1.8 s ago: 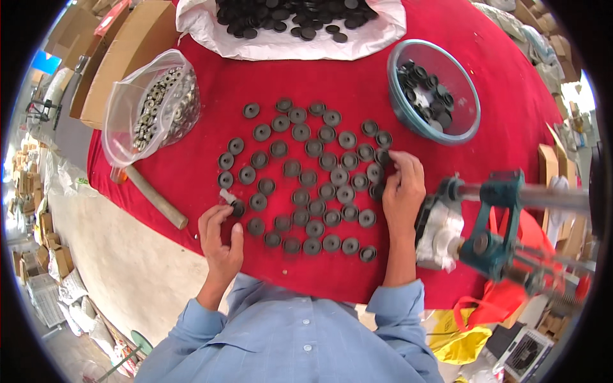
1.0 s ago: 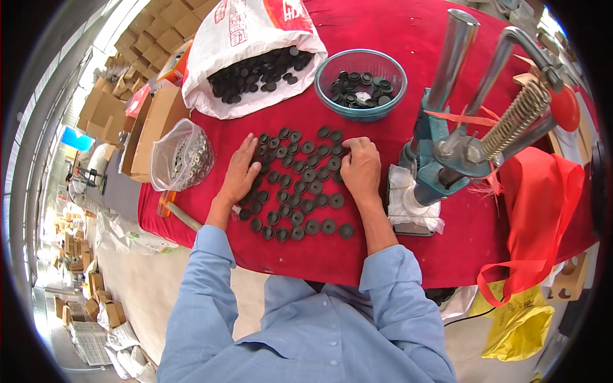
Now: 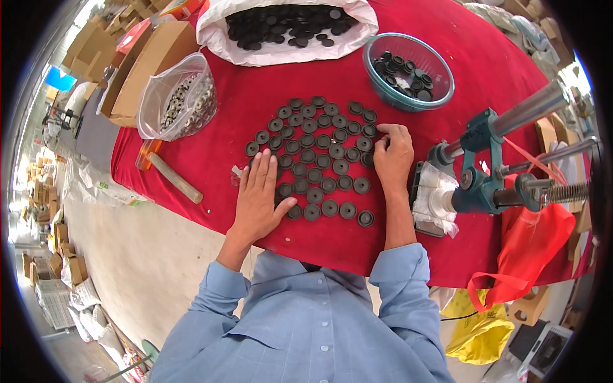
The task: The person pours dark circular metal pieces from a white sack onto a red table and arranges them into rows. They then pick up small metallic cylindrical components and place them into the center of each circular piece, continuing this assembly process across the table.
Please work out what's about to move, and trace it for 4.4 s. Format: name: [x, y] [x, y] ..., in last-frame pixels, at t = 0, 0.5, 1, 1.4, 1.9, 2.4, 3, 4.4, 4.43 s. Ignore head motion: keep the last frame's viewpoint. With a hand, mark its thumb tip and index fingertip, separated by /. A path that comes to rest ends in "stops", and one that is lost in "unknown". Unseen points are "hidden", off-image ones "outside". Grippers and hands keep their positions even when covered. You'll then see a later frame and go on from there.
left hand: [291, 199]/[270, 157] [320, 234]/[312, 185] [367, 247]/[374, 200] [362, 235]/[368, 193] [172, 99]/[173, 99] [217, 84]/[203, 78] [214, 85]/[207, 88] [183, 88]/[188, 82] [187, 86]/[193, 78]

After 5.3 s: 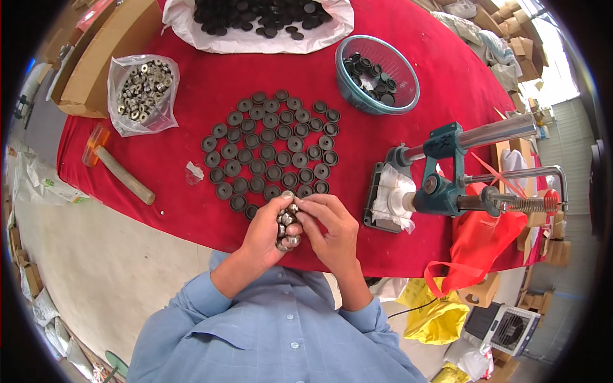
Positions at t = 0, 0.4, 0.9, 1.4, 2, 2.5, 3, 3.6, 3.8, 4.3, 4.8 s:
handful of metal bearings: [286, 226] [284, 254] [277, 259] [277, 259] [275, 248] [276, 247] [261, 252] [257, 253] [255, 252] [238, 236] [234, 238]
small metal bearing: [293, 208] [337, 195] [305, 189] stops
small metal bearing: hidden hidden hidden hidden hidden [288, 246] [290, 196] stops
small metal bearing: hidden hidden hidden hidden hidden hidden hidden hidden hidden [254, 249] [274, 213]
left hand: [287, 193]/[296, 202] [287, 222]/[295, 237] [283, 226]/[290, 242] [282, 226]/[290, 244] [268, 215]/[278, 225] [266, 217]/[278, 223] [258, 223]/[267, 231] [254, 223]/[263, 232] [249, 223]/[259, 233] [223, 209]/[235, 215] [222, 210]/[234, 216]
right hand: [301, 213]/[301, 202] [339, 203]/[341, 194] [311, 201]/[309, 192] [314, 210]/[310, 197] [315, 233]/[315, 222] [292, 249]/[293, 239] [294, 203]/[292, 194] [302, 215]/[291, 198] [302, 215]/[292, 198] [252, 259]/[259, 244] [277, 221]/[279, 209]

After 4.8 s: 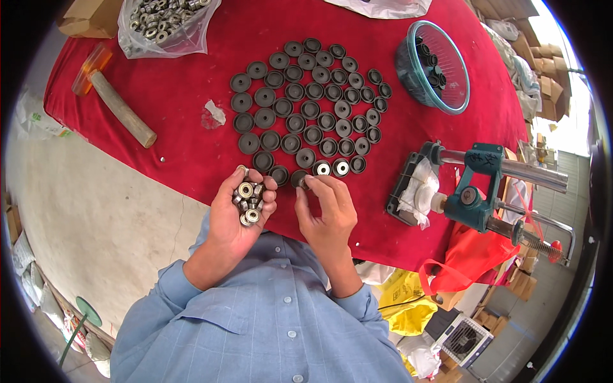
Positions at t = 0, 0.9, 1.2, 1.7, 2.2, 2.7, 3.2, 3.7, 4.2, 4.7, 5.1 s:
handful of metal bearings: [248, 202] [266, 216] [271, 222] [260, 209] [264, 211] [263, 209] [264, 207] [260, 204] [266, 206] stops
small metal bearing: hidden [273, 191] [291, 208] [312, 157] [306, 163] stops
small metal bearing: hidden hidden hidden hidden hidden hidden hidden [277, 194] [368, 146] [363, 146] [362, 148]
left hand: [238, 166]/[253, 175] [273, 188]/[277, 213] [293, 213]/[290, 229] [261, 174]/[279, 190] [262, 176]/[280, 189] [261, 176]/[279, 188] [257, 174]/[282, 179] [255, 175]/[285, 171] [259, 178]/[284, 182] [260, 179]/[287, 184] [262, 177]/[289, 177]
right hand: [300, 190]/[309, 178] [307, 196]/[308, 171] [296, 208]/[287, 198] [317, 165]/[317, 150] [311, 170]/[310, 159] [312, 176]/[307, 159] [313, 179]/[309, 160] [282, 202]/[280, 186] [369, 151]/[373, 141] [361, 172]/[360, 148] [296, 199]/[293, 174]

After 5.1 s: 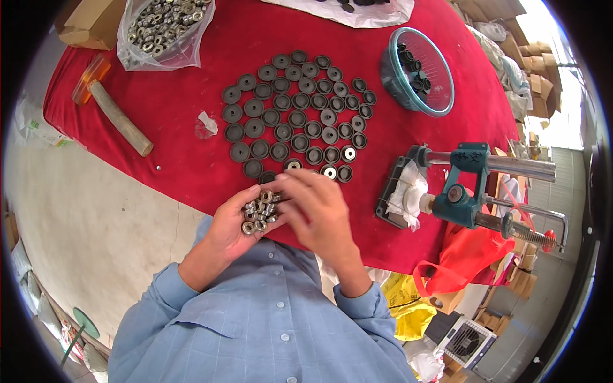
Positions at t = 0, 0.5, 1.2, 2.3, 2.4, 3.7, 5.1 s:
handful of metal bearings: [260, 213] [260, 217] [261, 218] [225, 209] [222, 209] [213, 207] [213, 204]
left hand: [253, 185]/[279, 185] [257, 189]/[285, 190] [258, 189]/[287, 190] [220, 183]/[245, 180] [217, 182]/[241, 179] [203, 182]/[224, 178] [206, 179]/[224, 176]
right hand: [286, 205]/[282, 181] [327, 153]/[333, 145] [332, 158]/[330, 140] [253, 180]/[254, 169] [253, 174]/[254, 163] [252, 184]/[245, 161] [268, 146]/[259, 130]

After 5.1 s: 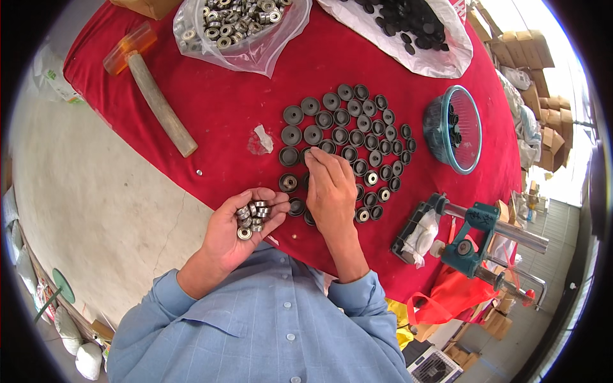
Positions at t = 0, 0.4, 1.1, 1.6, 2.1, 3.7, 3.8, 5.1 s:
small metal bearing: hidden hidden hidden hidden [260, 209] [314, 135] stops
left hand: [246, 191]/[267, 194] [245, 192]/[267, 196] [240, 190]/[258, 192] [238, 189]/[259, 190] [242, 190]/[270, 178] [251, 189]/[279, 179] [251, 189]/[279, 179] [252, 194]/[284, 188]
right hand: [313, 171]/[310, 155] [311, 183]/[311, 160] [291, 207]/[289, 182] [290, 210]/[288, 183] [268, 221]/[264, 203] [314, 163]/[312, 139] [308, 172]/[305, 146] [305, 162]/[295, 139]

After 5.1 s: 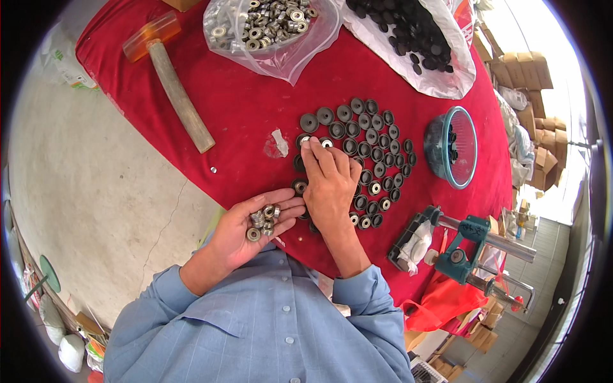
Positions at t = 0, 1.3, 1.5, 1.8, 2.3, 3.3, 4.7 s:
handful of metal bearings: [262, 222] [264, 221] [263, 221] [264, 220] [261, 214] [259, 222] [287, 235]
left hand: [262, 195]/[291, 191] [261, 196]/[289, 189] [261, 197]/[289, 189] [262, 195]/[289, 190] [260, 187]/[287, 178] [256, 189]/[273, 205] [296, 212]/[307, 217]
right hand: [313, 168]/[306, 145] [312, 131]/[312, 122] [313, 139]/[310, 125] [311, 144]/[308, 128] [314, 150]/[310, 129] [325, 126]/[325, 115] [364, 195]/[365, 189]

